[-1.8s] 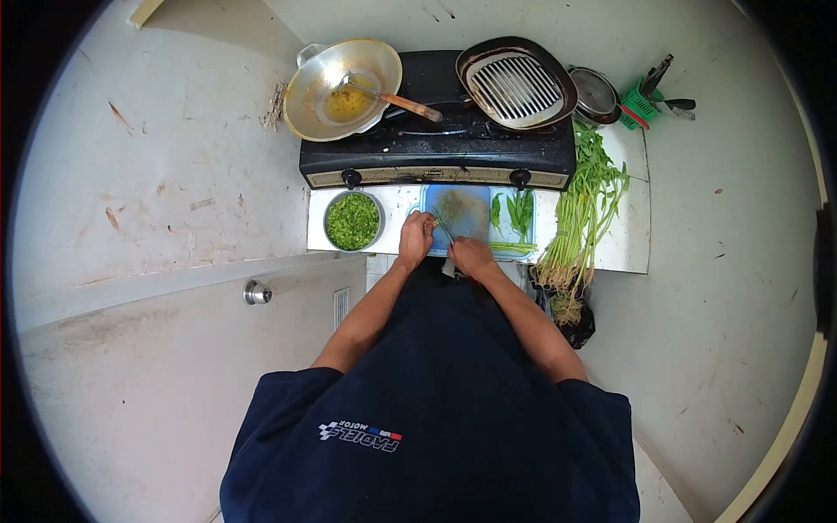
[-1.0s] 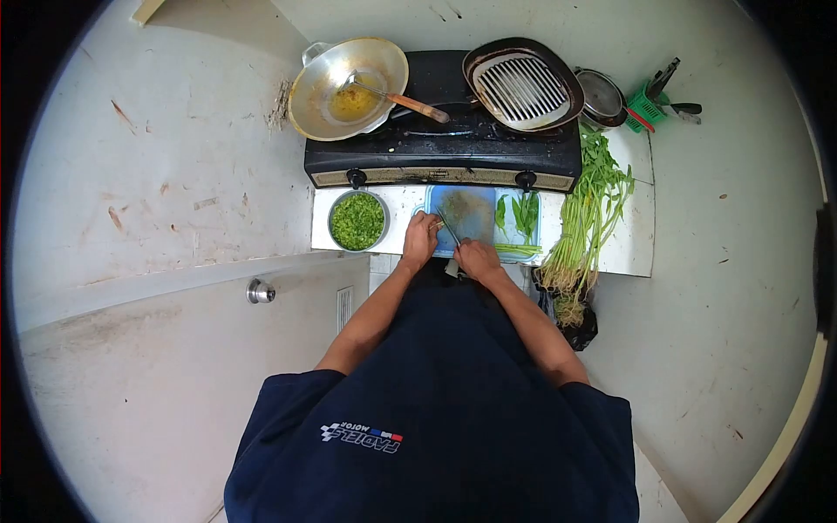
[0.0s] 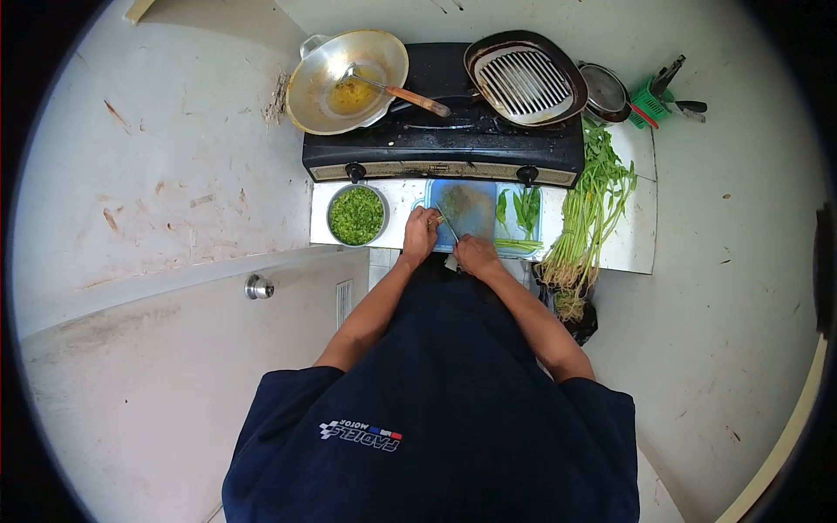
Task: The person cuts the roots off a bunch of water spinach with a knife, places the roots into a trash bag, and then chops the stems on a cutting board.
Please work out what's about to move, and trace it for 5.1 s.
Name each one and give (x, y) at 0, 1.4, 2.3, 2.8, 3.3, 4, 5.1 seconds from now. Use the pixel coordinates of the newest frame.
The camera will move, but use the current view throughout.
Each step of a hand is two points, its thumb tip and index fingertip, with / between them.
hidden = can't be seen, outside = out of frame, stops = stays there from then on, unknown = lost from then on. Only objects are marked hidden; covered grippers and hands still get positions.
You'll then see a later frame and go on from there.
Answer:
right hand: (460, 251)/(464, 251) (449, 234)/(460, 239) (455, 243)/(462, 249) (457, 247)/(467, 254) (455, 246)/(465, 251) (451, 240)/(461, 245) (447, 234)/(456, 241)

